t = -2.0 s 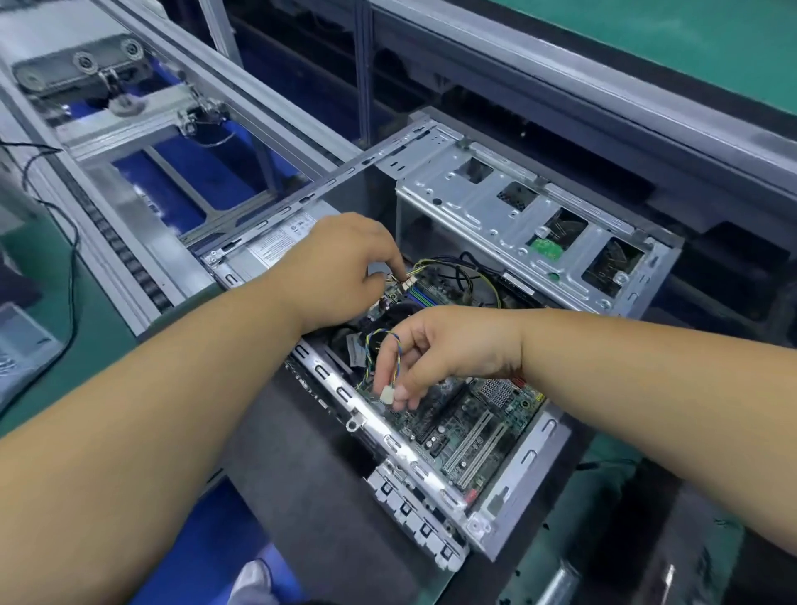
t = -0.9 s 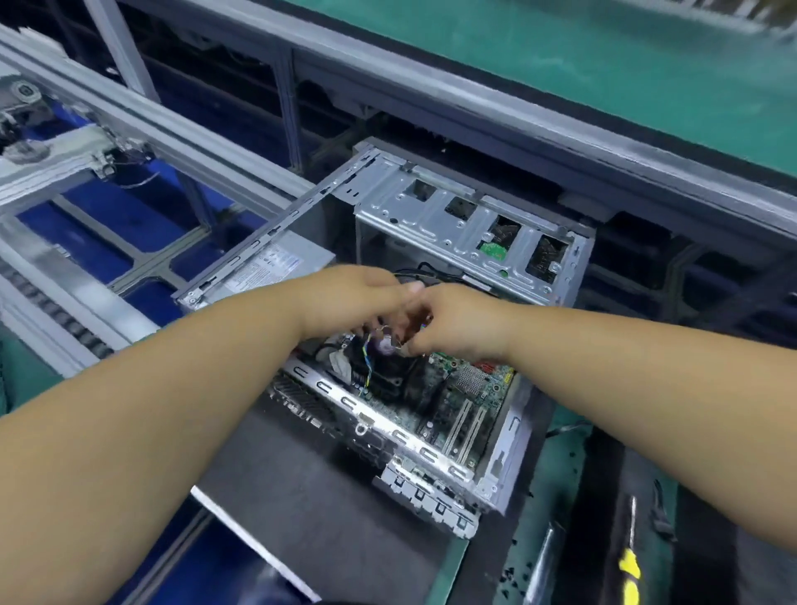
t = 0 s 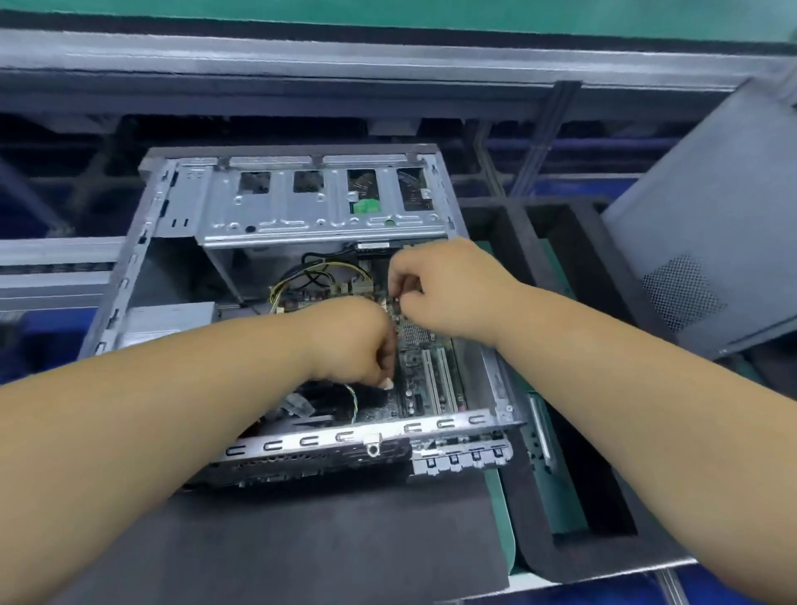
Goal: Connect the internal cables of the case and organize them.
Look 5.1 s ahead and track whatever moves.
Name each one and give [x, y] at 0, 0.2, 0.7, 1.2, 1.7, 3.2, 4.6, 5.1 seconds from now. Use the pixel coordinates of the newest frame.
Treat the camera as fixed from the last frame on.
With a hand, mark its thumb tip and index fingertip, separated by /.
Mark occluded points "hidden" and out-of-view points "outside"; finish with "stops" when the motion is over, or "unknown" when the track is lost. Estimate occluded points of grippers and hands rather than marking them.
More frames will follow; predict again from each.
multicolored fan cable with white connector: [354, 397] [359, 413] [350, 417] [349, 417] [349, 419] [367, 392] hidden hidden
black SATA data cable with white label: hidden hidden hidden hidden hidden hidden [516, 264] [562, 207]
left hand: [387, 376]/[389, 372] [396, 396]/[396, 390] [391, 410]/[383, 396] [396, 414]/[385, 395] [395, 413]/[383, 396] [381, 278]/[381, 285] [476, 284]/[502, 272] [535, 211]/[472, 208]
right hand: [408, 291]/[394, 293] [405, 266]/[386, 274] [401, 268]/[386, 277] [401, 267]/[390, 276] [399, 268]/[388, 275] [499, 218]/[470, 206] [527, 255]/[500, 233] [587, 199]/[609, 172]

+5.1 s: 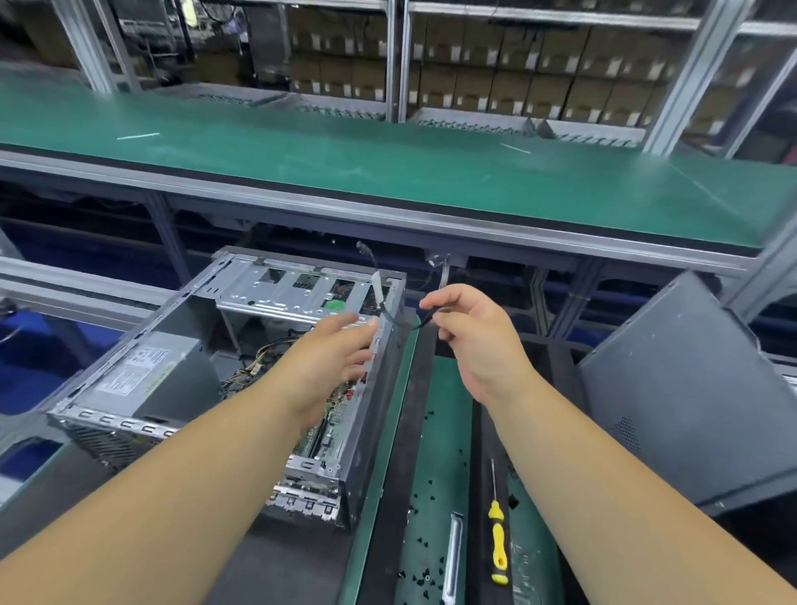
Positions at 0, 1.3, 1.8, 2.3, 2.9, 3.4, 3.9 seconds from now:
black SATA data cable with white label: [405, 323] [281, 384] [310, 389] [318, 394] [318, 394] [301, 366] [294, 356]
left hand: [376, 320]/[363, 314] [265, 347]/[265, 356] [298, 352]/[301, 359] [301, 368]/[309, 369] [301, 370]/[312, 369] [305, 360]/[303, 364] [297, 357]/[294, 362]
right hand: [438, 324]/[425, 305] [322, 334]/[297, 340] [351, 340]/[333, 343] [350, 350]/[335, 351] [349, 343]/[335, 347] [316, 350]/[335, 333] [292, 351]/[289, 338]

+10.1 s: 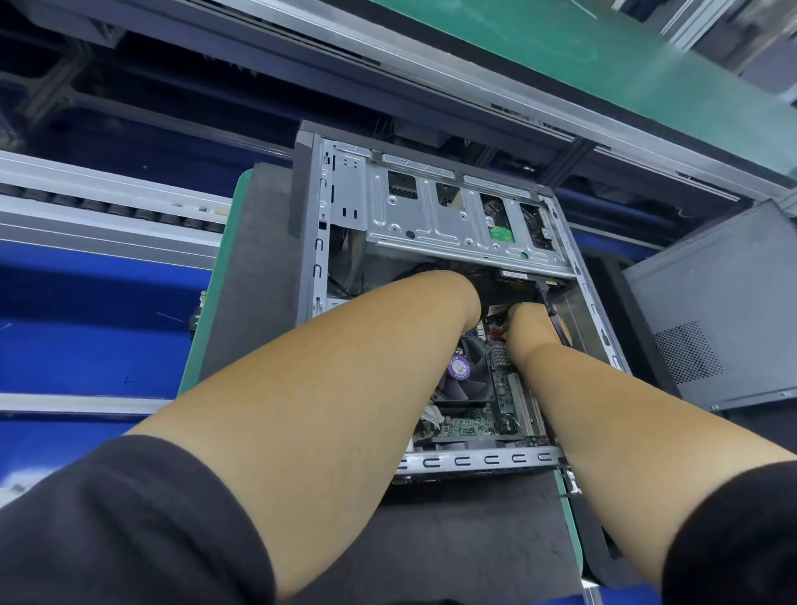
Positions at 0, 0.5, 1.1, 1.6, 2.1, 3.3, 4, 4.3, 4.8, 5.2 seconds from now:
black SATA data cable with white label: hidden hidden [546, 310] [551, 338] [556, 366] stops
black SATA power cable with multiple connectors: hidden hidden hidden hidden hidden [643, 336] outside outside [719, 240] [651, 242]

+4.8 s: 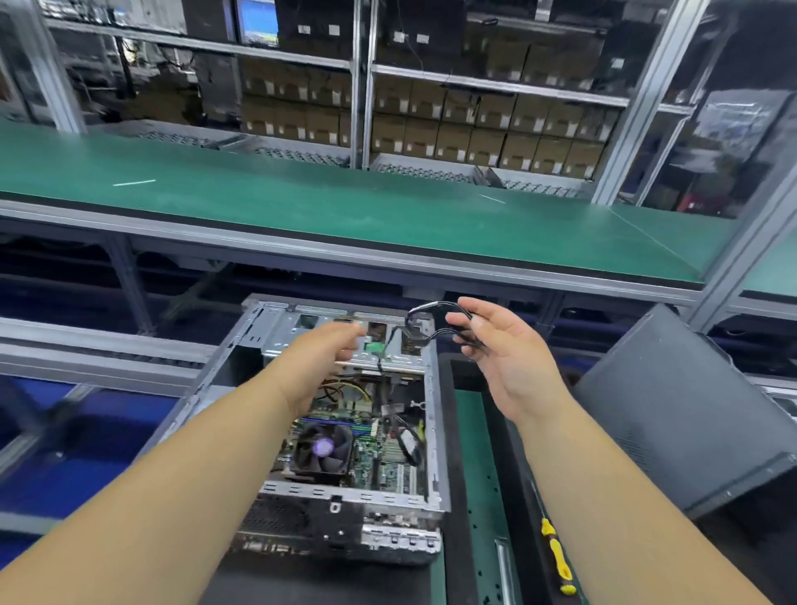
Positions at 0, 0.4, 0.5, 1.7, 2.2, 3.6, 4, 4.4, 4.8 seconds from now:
black SATA power cable with multiple connectors: [417, 322] [352, 325] [343, 334] [334, 372] [345, 381] [366, 381] stops
left hand: [361, 325]/[370, 337] [311, 324]/[352, 392] [306, 319]/[347, 381] [332, 400]/[343, 362] [324, 359]/[344, 384] [335, 363]/[342, 377] stops
right hand: [473, 322]/[460, 303] [404, 332]/[386, 308] [395, 341]/[374, 319] [375, 363]/[371, 366] [403, 350]/[384, 350] [390, 406]/[426, 383] [408, 399]/[416, 396] [410, 395]/[401, 395] [415, 384]/[406, 395]

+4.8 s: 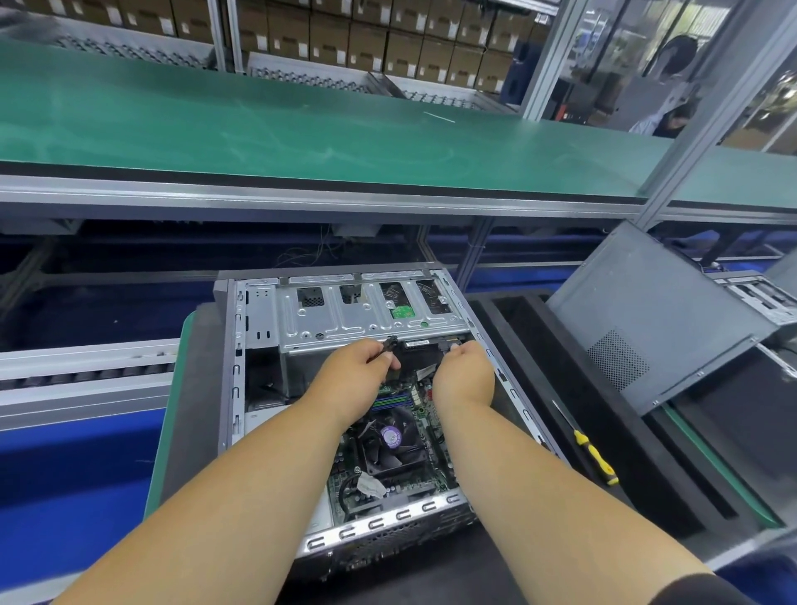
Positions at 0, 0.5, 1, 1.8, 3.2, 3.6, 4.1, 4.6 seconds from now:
black SATA power cable with multiple connectors: [413, 357] [411, 356] [391, 346] [353, 343] [346, 368] [360, 369] [371, 370] [377, 369]
left hand: [383, 350]/[396, 365] [385, 350]/[400, 365] [380, 353]/[388, 366] [335, 301]/[343, 321] [320, 393]/[318, 402] [328, 399]/[321, 406] [345, 394]/[349, 382] [355, 379]/[359, 374]
right hand: [462, 345]/[453, 358] [455, 346]/[453, 353] [382, 356]/[383, 334] [370, 353]/[359, 355] [354, 356]/[353, 358] [382, 361]/[386, 361] [381, 372]/[384, 376] [382, 371]/[380, 369]

